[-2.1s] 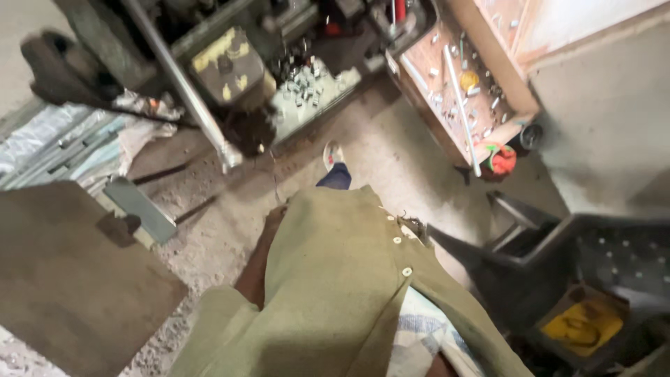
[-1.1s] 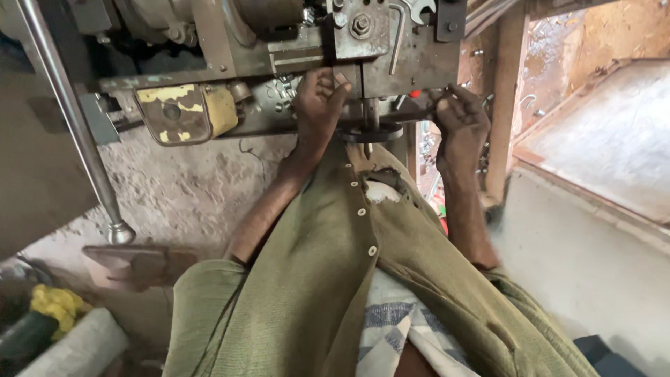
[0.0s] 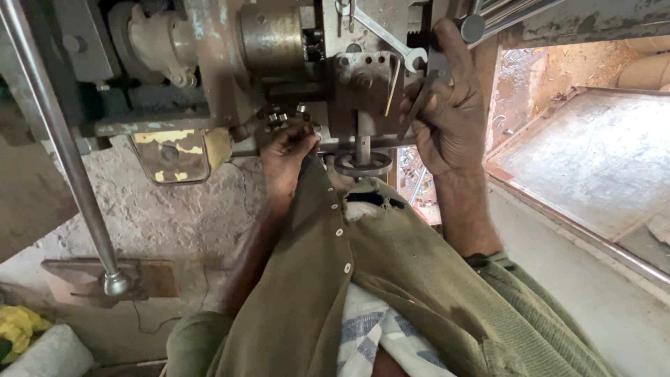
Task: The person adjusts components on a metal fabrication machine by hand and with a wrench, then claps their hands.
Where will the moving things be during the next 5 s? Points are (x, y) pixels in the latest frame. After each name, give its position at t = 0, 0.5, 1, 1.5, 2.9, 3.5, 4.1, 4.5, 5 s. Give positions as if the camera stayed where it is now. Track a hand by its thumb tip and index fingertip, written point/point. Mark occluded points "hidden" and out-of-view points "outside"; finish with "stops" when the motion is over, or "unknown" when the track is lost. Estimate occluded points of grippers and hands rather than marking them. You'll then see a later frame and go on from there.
flat steel cutting blade: (417, 107) (468, 10) outside outside (372, 91) (369, 95) (369, 100) (367, 102) (363, 101)
left hand: (312, 138)/(309, 128) (314, 119)/(313, 111) (313, 111)/(312, 101) (317, 114)/(316, 105) (355, 94)/(359, 87) (356, 98)/(367, 87) (358, 100)/(364, 91) (358, 102)/(358, 89) (354, 105)/(356, 91)
right hand: (432, 100)/(445, 23) (492, 7)/outside outside outside (388, 53)/(389, 35) (376, 63)/(377, 46) (377, 73)/(374, 54) (373, 75)/(370, 56) (372, 82)/(366, 66)

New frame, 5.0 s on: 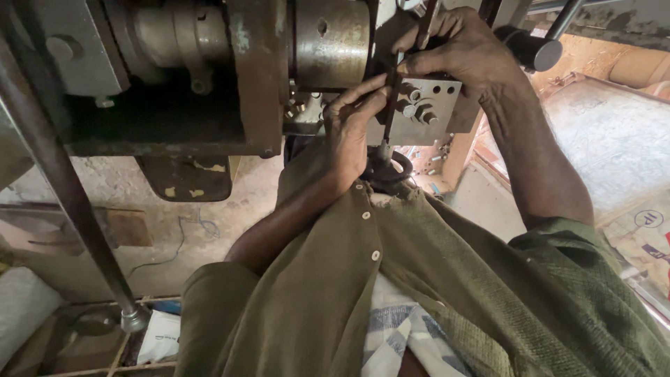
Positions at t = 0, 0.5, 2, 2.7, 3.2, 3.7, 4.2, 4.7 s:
left hand: (382, 96)/(386, 77) (380, 96)/(384, 73) (384, 128)/(400, 61) (386, 131)/(404, 70) (385, 133)/(403, 73) (384, 134)/(403, 74) stops
right hand: (408, 71)/(403, 48) (408, 70)/(409, 55) (416, 68)/(414, 51) (418, 118)/(446, 99) (409, 106)/(429, 90) (408, 105)/(432, 99) stops

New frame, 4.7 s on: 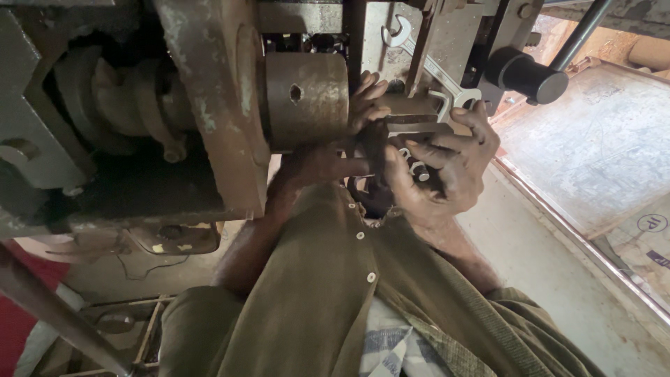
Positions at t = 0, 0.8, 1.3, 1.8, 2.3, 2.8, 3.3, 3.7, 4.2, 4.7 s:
L-shaped hex key: (444, 106) (444, 106) (444, 106) (444, 106) (444, 106) (444, 106) (444, 106) (444, 106) (494, 155) (490, 205)
left hand: (371, 170)/(383, 112) (376, 173)/(385, 114) (381, 172)/(386, 111) (379, 171)/(380, 111) (380, 170)/(387, 110) (375, 169)/(382, 118) (374, 164)/(388, 106) (373, 168)/(381, 96) stops
right hand: (386, 152)/(410, 150) (392, 159)/(405, 146) (390, 151)/(405, 149) (390, 148)/(411, 144) (398, 159)/(404, 143) (416, 164)/(425, 141) (509, 111)/(509, 99) (437, 129)/(456, 126) (495, 166)/(504, 155) (509, 173)/(517, 164)

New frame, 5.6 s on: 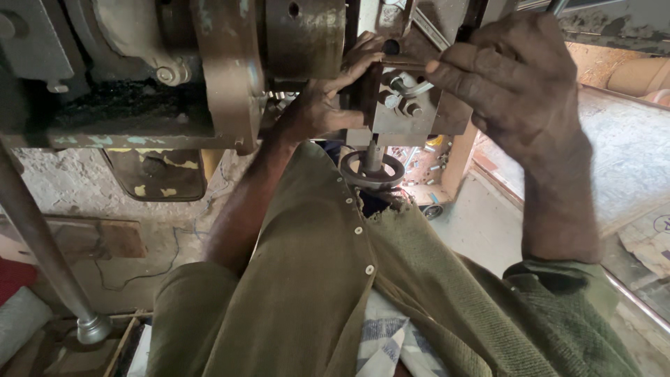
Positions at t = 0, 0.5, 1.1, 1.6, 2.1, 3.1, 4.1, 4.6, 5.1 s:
L-shaped hex key: (416, 90) (413, 85) (412, 82) (410, 75) (411, 74) (410, 72) hidden hidden hidden
left hand: (364, 123)/(379, 55) (366, 123)/(381, 55) (362, 121)/(380, 55) (371, 124)/(382, 59) (370, 123)/(386, 60) (371, 119)/(385, 49) (292, 176)/(287, 151) (259, 214)/(258, 187) (215, 240)/(211, 213)
right hand: (437, 75)/(437, 66) (446, 80)/(438, 69) (443, 105)/(448, 100) (448, 106)/(450, 104) (450, 103)/(450, 103) (445, 102)/(445, 104) (401, 56)/(417, 64) (410, 41)/(439, 28) (480, 17)/(494, 31)

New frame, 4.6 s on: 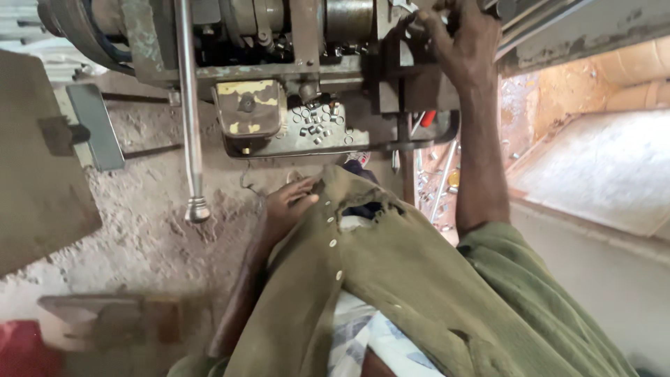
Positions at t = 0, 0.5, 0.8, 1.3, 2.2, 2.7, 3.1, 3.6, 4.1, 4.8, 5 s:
silver open-ended wrench: (430, 5) (430, 5) (430, 5) (430, 5) (430, 5) (421, 8) (472, 25) (430, 84) (438, 57) (416, 63) (395, 67)
left hand: (314, 198)/(311, 177) (275, 226)/(271, 204) (330, 194)/(328, 173) (411, 43)/(403, 17) (408, 34)/(404, 24) (406, 33)/(403, 19) (394, 39)/(397, 21) (382, 61)/(378, 26) (391, 64)/(392, 21) (389, 59)/(388, 21) (391, 55)/(392, 15)
right hand: (427, 15)/(444, 5) (469, 11)/(481, 21) (460, 8)/(473, 24) outside (457, 43)/(463, 27) (437, 35)/(445, 22) (454, 61)/(454, 59) (437, 101)/(429, 111) (440, 71)/(429, 75) (402, 79)/(394, 87) (362, 78)/(366, 94)

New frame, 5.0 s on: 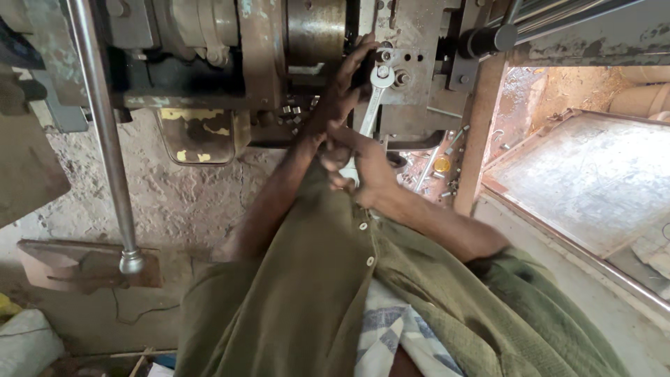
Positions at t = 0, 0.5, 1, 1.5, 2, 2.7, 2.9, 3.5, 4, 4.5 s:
silver open-ended wrench: (368, 124) (336, 140) (400, 120) (399, 122) (398, 121) (357, 120) (352, 118) (356, 117) (508, 154) (430, 135)
left hand: (374, 87)/(380, 40) (370, 93)/(375, 42) (365, 96)/(376, 41) (369, 94)/(377, 42) (372, 94)/(378, 45) (379, 86)/(381, 47) (380, 90)/(379, 47) (369, 94)/(376, 47) (362, 91)/(359, 53) (382, 127)/(378, 87)
right hand: (334, 124)/(337, 142) (317, 149)/(328, 177) (404, 119)/(399, 153) (398, 125)/(388, 153) (384, 127)/(394, 152) (343, 124)/(342, 145) (338, 124)/(334, 142) (334, 106)/(321, 126) (497, 151)/(483, 143) (418, 132)/(412, 131)

